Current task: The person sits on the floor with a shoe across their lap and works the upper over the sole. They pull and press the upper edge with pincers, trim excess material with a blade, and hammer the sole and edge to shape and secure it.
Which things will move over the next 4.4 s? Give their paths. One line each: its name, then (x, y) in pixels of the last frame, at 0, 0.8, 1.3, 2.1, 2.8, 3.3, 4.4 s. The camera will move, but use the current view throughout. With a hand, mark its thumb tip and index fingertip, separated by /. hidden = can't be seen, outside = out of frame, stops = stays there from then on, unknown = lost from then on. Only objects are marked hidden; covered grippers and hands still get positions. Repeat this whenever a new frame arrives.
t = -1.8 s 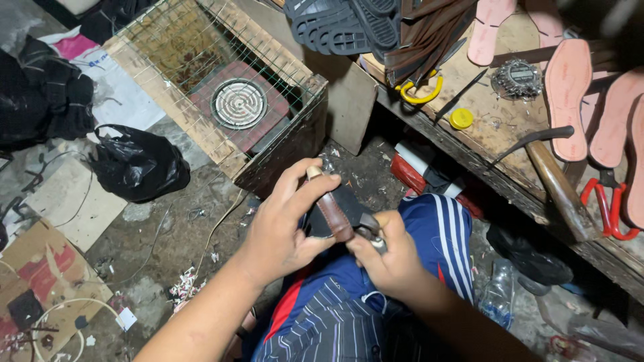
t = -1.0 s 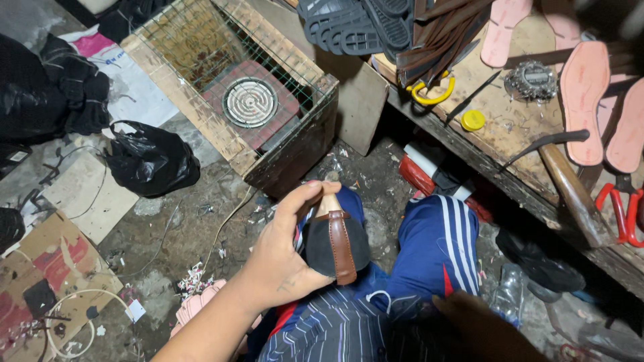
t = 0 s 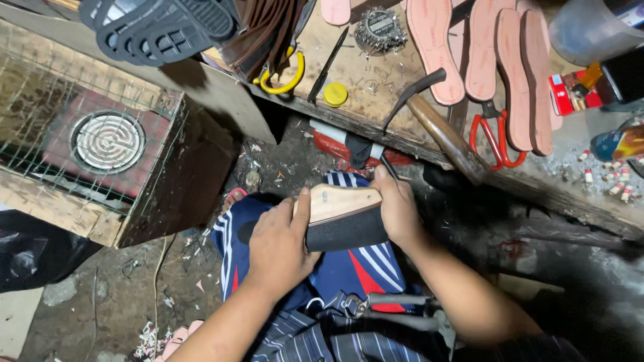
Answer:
black leather shoe on a wooden last: (344, 216) (276, 283) (273, 271) (283, 260) (289, 228) (297, 228) (295, 222)
metal pincers: (387, 308) (387, 308) (387, 308) (387, 308) (387, 308) (387, 308) (303, 273)
left hand: (314, 245)/(303, 188) (264, 277)/(254, 221) (275, 305)/(253, 241) (266, 242)/(264, 220) (264, 261)/(237, 232) (272, 261)/(254, 233) (273, 264)/(273, 245)
right hand: (383, 170)/(370, 193) (317, 281)/(286, 253) (298, 280)/(304, 259) (305, 252)/(299, 185) (337, 226)/(318, 201) (344, 270)/(346, 239) (308, 273)/(301, 240)

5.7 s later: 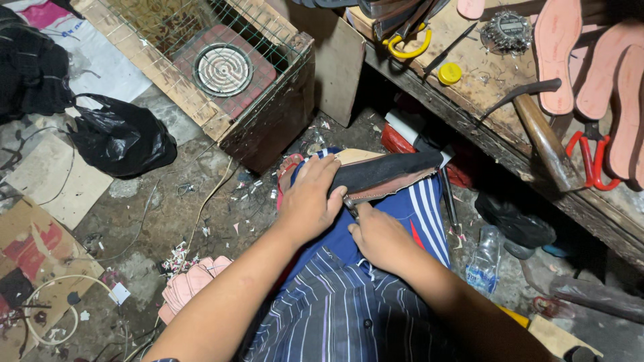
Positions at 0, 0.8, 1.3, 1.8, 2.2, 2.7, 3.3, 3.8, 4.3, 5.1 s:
black leather shoe on a wooden last: (370, 173) (367, 173) (341, 187) (364, 188) (366, 190) (368, 184) (376, 182) (373, 183) (370, 183) (349, 175)
metal pincers: (356, 212) (362, 208) (426, 198) (426, 220) (425, 220) (410, 196) (409, 202) (423, 203) (406, 197) (368, 222)
left hand: (342, 192)/(336, 162) (333, 201)/(330, 164) (370, 168)/(373, 129) (381, 199)/(389, 170) (383, 207)/(391, 174) (383, 179)/(382, 164) (393, 182)/(383, 167) (391, 185)/(384, 170) (383, 191)/(381, 165) (333, 194)/(337, 164)
right hand: (349, 228)/(362, 221) (356, 217)/(363, 200) (408, 200)/(407, 192) (414, 235)/(420, 205) (412, 235)/(418, 207) (398, 206)/(411, 191) (405, 224)/(414, 216) (410, 216)/(424, 199) (396, 216)/(406, 205) (357, 235)/(349, 228)

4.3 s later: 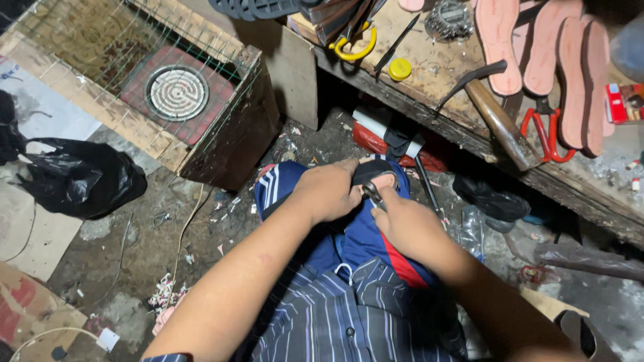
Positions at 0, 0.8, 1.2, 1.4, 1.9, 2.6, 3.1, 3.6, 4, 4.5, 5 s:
black leather shoe on a wooden last: (344, 187) (321, 183) (325, 183) (327, 181) (325, 184) (331, 194) (323, 189) (321, 189) (321, 189) (327, 191) (329, 187)
metal pincers: (377, 199) (345, 229) (345, 223) (347, 223) (343, 224) (353, 235) (351, 230) (343, 228) (345, 229) (337, 232) (343, 222)
left hand: (357, 193)/(352, 167) (307, 205)/(307, 174) (315, 213)/(315, 181) (318, 204)/(311, 174) (310, 231)/(312, 185) (315, 231)/(322, 195) (303, 236)/(324, 201) (306, 222)/(312, 186) (312, 236)/(327, 197) (316, 233)/(317, 192) (316, 212)/(314, 181)
right hand: (374, 215)/(383, 202) (340, 241)/(332, 234) (341, 237)/(340, 224) (337, 229)/(328, 223) (342, 239)/(338, 210) (346, 248)/(336, 239) (349, 249)/(349, 246) (347, 245)/(342, 210) (346, 244)/(353, 228) (344, 254)/(351, 236) (349, 240)/(358, 228)

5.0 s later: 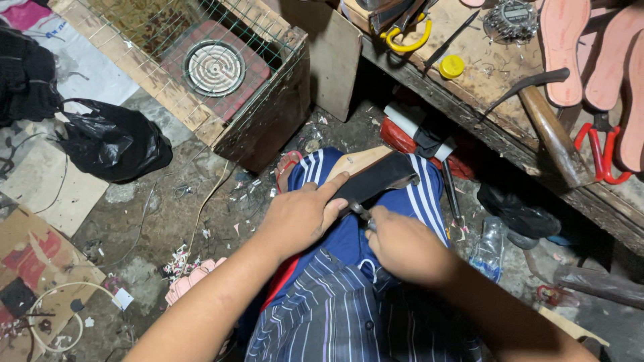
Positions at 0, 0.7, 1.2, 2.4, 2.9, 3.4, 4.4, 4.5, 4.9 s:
black leather shoe on a wooden last: (358, 180) (361, 181) (361, 178) (362, 178) (370, 179) (361, 195) (361, 193) (361, 192) (366, 180)
metal pincers: (366, 217) (372, 212) (373, 205) (401, 271) (412, 259) stops
wooden-handled cobbler's hammer: (548, 126) (548, 126) (548, 126) (548, 126) (543, 126) (454, 209) (421, 226) (418, 219) (436, 198)
left hand: (342, 204)/(343, 172) (346, 201)/(349, 174) (352, 195)/(358, 168) (363, 192)/(361, 158) (372, 193)/(362, 164) (343, 218)/(325, 202) (346, 216)/(329, 204) (347, 216)/(328, 205) (345, 211)/(333, 173)
right hand: (370, 236)/(380, 225) (372, 228)/(379, 212) (385, 215)/(388, 204) (409, 288)/(415, 265) (519, 148)/(553, 120) (440, 226)/(438, 212) (392, 228)/(397, 209) (393, 222)/(397, 209) (430, 221)/(435, 190)

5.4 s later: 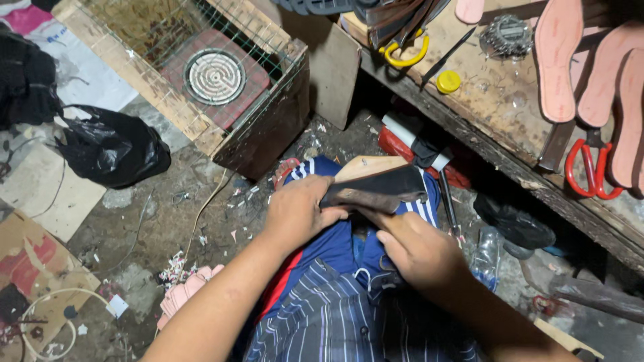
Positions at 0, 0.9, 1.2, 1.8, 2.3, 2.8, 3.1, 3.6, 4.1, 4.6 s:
black leather shoe on a wooden last: (364, 185) (355, 170) (359, 194) (372, 184) (373, 186) (370, 183) (375, 183) (382, 188) stops
metal pincers: (408, 271) (408, 271) (408, 271) (408, 271) (413, 246) (380, 226) (382, 220) (384, 223) (393, 225) (385, 224)
wooden-handled cobbler's hammer: (382, 219) (516, 142) stops
left hand: (345, 217)/(332, 182) (343, 213)/(338, 194) (297, 192)/(293, 164) (349, 206)/(344, 173) (352, 212)/(348, 178) (348, 209)/(348, 174) (352, 208)/(352, 174) (367, 204)/(367, 169) (366, 206)/(364, 170) (361, 213)/(374, 171)
right hand: (382, 238)/(379, 212) (363, 239)/(368, 190) (415, 211)/(404, 181) (408, 215)/(417, 190) (404, 259)/(409, 252) (368, 232)/(372, 219) (375, 234)/(388, 214) (391, 238)/(399, 228) (400, 237)/(409, 226) (395, 238)/(402, 211)

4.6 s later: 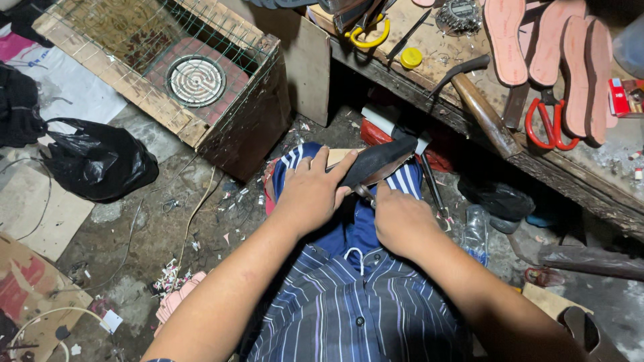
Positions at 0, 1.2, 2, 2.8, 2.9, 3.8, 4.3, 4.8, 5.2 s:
metal pincers: (368, 197) (373, 193) (381, 193) (399, 204) (413, 205) (388, 198) (390, 186) (388, 193) (387, 185)
left hand: (346, 193)/(354, 151) (354, 187)/(351, 150) (359, 187)/(359, 148) (362, 178)/(353, 141) (360, 179)/(351, 143) (361, 193)/(365, 152) (368, 181)/(355, 148) (369, 184)/(366, 149) (370, 175)/(361, 147)
right hand: (381, 214)/(386, 189) (386, 209)/(390, 201) (394, 211)/(400, 202) (416, 216)/(417, 211) (414, 217)/(423, 207) (395, 214)/(398, 193) (395, 202)/(404, 182) (390, 214)/(399, 196) (387, 200)/(396, 189)

